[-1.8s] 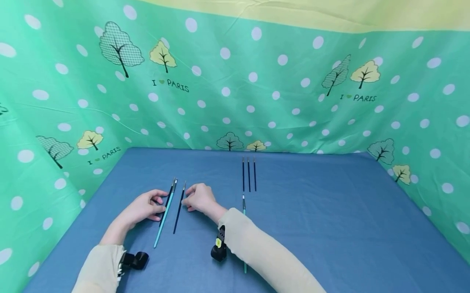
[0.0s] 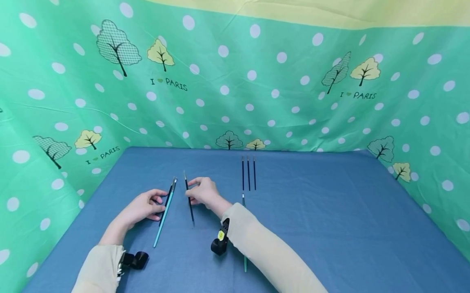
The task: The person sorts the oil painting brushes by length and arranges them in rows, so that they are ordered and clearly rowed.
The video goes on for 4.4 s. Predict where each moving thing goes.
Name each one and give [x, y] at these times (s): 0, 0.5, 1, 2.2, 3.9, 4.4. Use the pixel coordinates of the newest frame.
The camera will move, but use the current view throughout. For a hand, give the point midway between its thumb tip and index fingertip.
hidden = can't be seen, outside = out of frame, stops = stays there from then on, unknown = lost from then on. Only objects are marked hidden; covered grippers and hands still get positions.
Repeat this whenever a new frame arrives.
short black paintbrush: [189, 198] [204, 185] [226, 173] [261, 173] stops
right hand: [182, 190] [199, 179] [222, 167] [259, 164] [250, 163] [222, 170]

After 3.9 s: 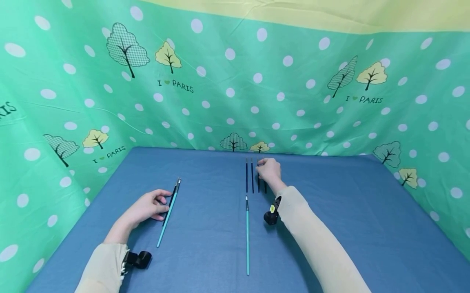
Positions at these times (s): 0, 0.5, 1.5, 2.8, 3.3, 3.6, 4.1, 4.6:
long teal paintbrush: [169, 213] [169, 213] [169, 213] [175, 212] [177, 211] [177, 211] [178, 209] [186, 209]
right hand: [255, 166] [226, 172] [174, 203] [170, 206] [171, 207] [170, 206] [172, 204] [180, 203]

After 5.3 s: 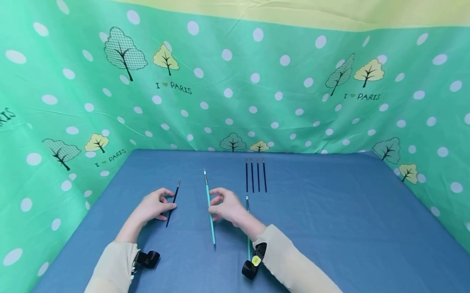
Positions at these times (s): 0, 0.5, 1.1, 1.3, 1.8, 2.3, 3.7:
long teal paintbrush: [209, 208] [230, 212] [253, 219] [259, 224] [260, 230] stops
short black paintbrush: [173, 203] [174, 203] [171, 204] [171, 205] [184, 199] [207, 192] [238, 176]
left hand: [172, 202] [171, 201] [169, 201] [169, 201] [182, 193] [204, 188] [235, 171]
right hand: [205, 202] [225, 206] [249, 213] [255, 215] [257, 222] [256, 225] [256, 226]

